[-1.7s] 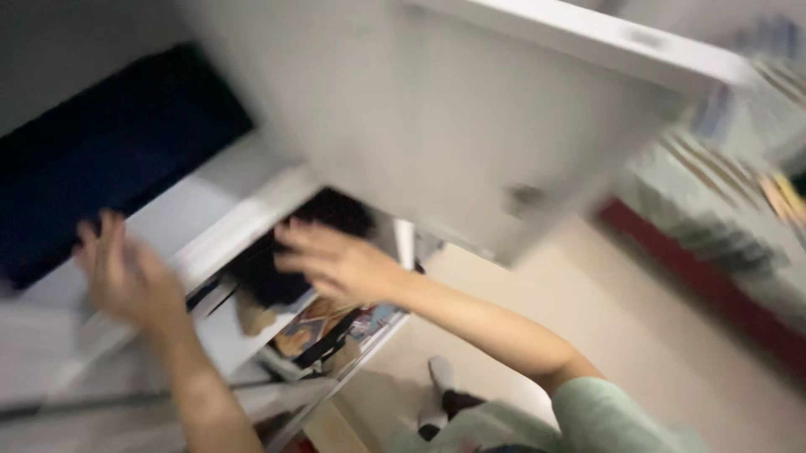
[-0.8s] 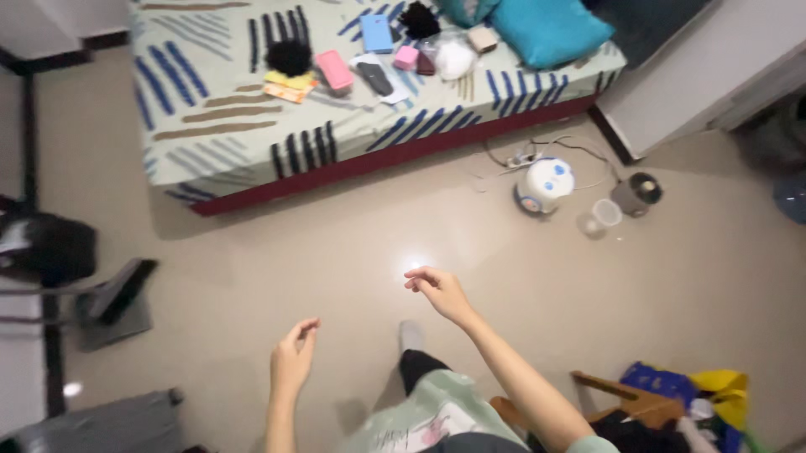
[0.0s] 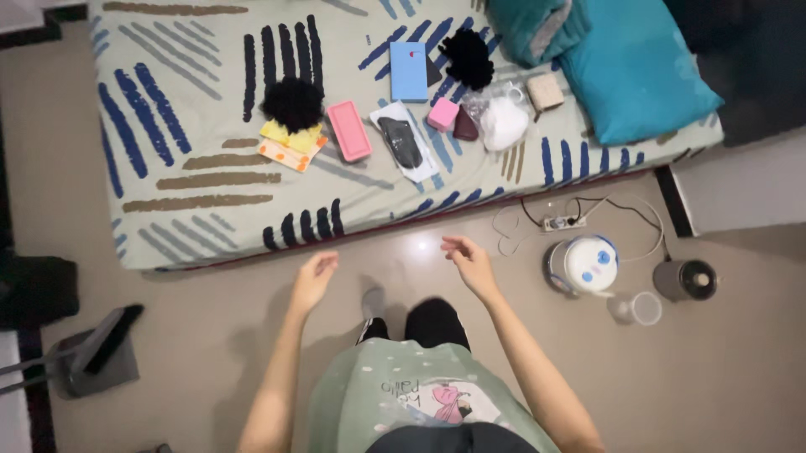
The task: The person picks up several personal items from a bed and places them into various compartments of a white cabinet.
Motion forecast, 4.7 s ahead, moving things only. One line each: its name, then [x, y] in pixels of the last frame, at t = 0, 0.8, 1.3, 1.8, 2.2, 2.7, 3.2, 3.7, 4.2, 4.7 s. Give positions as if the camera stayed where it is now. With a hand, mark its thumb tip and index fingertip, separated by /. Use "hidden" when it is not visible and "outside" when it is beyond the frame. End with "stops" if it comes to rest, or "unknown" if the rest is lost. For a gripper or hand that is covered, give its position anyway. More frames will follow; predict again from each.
flat blue box: [408, 70] [429, 82] [426, 63] [361, 175] [360, 199] [370, 207] [372, 221] [340, 222] [239, 291] outside
yellow and orange sachets: [291, 143] [291, 143] [291, 143] [291, 143] [291, 143] [308, 141] [297, 137] [311, 146] [289, 305] outside
left hand: [335, 266]/[336, 258] [369, 143]/[366, 142] [366, 136]/[363, 135] [358, 134]/[348, 147] [354, 161]/[346, 176] [357, 177]/[355, 191] [357, 195]/[357, 209] [323, 201]/[321, 192] [305, 311]/[284, 312] outside
right hand: [453, 253]/[446, 240] [428, 80]/[446, 83] [422, 57]/[426, 62] [403, 111]/[399, 121] [419, 35]/[416, 26] [323, 120]/[341, 109] [305, 134]/[310, 135] [331, 124]/[323, 131] [282, 307]/[252, 302] outside

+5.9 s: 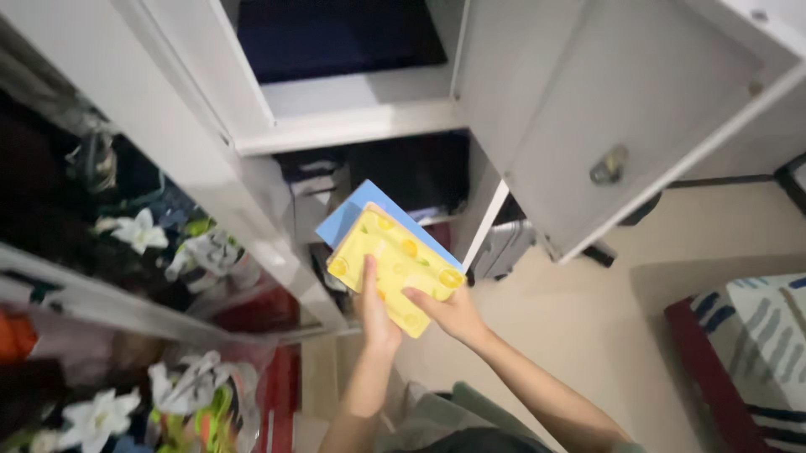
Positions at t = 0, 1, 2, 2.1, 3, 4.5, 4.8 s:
flat blue box: [375, 220] [362, 62] [377, 41] [378, 41] [385, 42] [338, 24] [337, 22]
yellow and orange sachets: [393, 268] [441, 29] [489, 17] [488, 19] outside [479, 20] [479, 20]
left hand: [368, 259]/[377, 245] [364, 76]/[367, 51] [380, 51]/[376, 22] [379, 51]/[376, 22] [377, 48]/[372, 13] [345, 88]/[334, 52] [340, 79]/[330, 47]
right hand: [411, 291]/[409, 266] [450, 53]/[445, 15] [499, 37]/[502, 30] [499, 33]/[502, 29] [485, 18]/[485, 7] [359, 70]/[356, 38] [334, 73]/[333, 44]

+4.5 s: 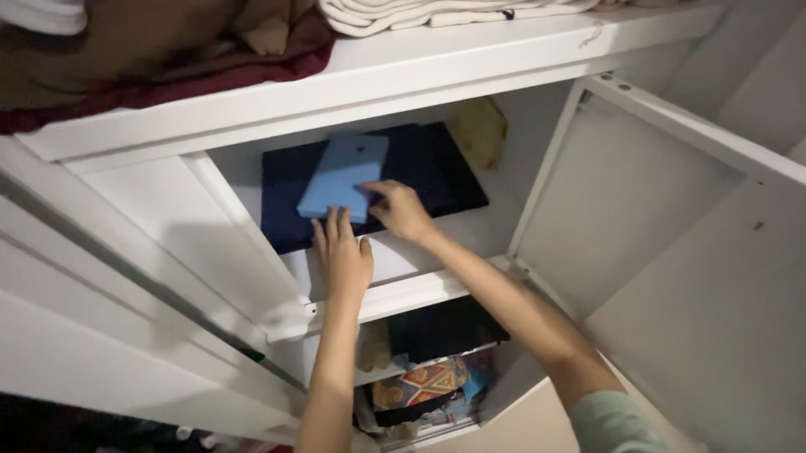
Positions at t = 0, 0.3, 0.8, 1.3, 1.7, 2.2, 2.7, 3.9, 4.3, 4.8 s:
flat blue box: [344, 177] [346, 169] [325, 156] [524, 244] stops
left hand: [366, 238]/[345, 207] [356, 227]/[337, 199] [344, 203]/[321, 180] [363, 238]/[327, 208] [513, 432]/[494, 394] outside outside outside outside outside
right hand: [374, 213]/[362, 182] [347, 222]/[337, 193] [339, 195]/[322, 177] [361, 216]/[337, 183] [556, 429]/[545, 388] outside outside outside outside outside

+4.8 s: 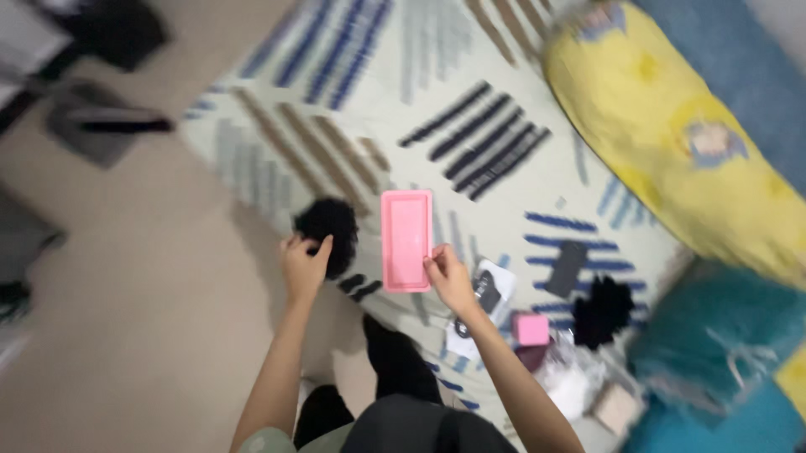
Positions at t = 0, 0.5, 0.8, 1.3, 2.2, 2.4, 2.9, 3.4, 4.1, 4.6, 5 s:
clear container with pink lid: [407, 240] [122, 399] outside outside hidden hidden hidden hidden hidden hidden hidden
black fluffy bundle: [326, 235] outside outside outside outside outside outside outside hidden hidden hidden
left hand: [330, 242]/[317, 248] outside outside outside unknown
right hand: [428, 260]/[432, 260] [171, 385]/[177, 380] outside outside unknown

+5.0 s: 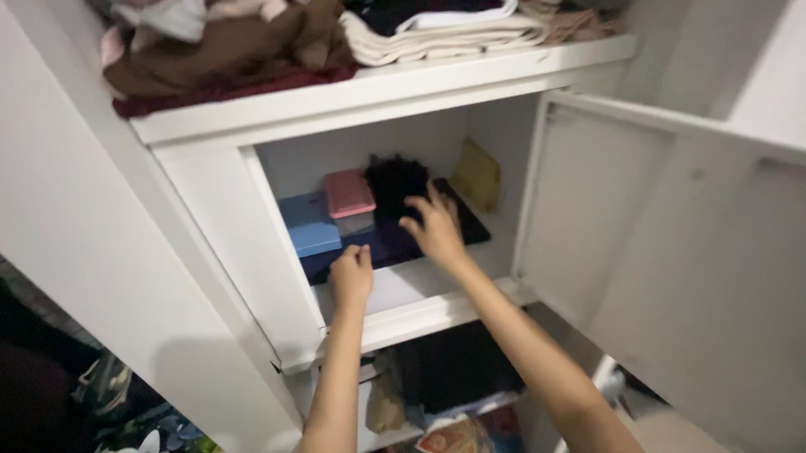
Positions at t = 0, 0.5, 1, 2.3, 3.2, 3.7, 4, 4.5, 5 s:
left hand: [366, 246]/[364, 254] [445, 394]/[443, 387] outside outside outside outside outside outside outside
right hand: [402, 222]/[409, 200] outside outside outside outside outside outside outside outside

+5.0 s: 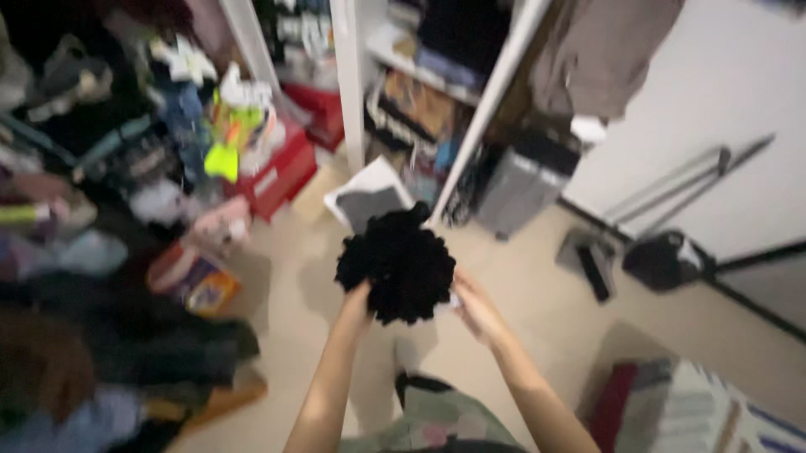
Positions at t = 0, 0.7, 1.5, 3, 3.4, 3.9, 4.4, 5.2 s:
black fluffy bundle: [395, 266] [387, 22] outside outside outside outside outside outside
white packet with black item: [374, 208] outside outside outside outside outside outside hidden
left hand: [372, 275]/[377, 263] [357, 33]/[367, 29] outside outside outside outside outside [414, 55]/[423, 39]
right hand: [451, 280]/[441, 264] [431, 39]/[436, 22] outside outside outside outside outside [422, 53]/[440, 31]

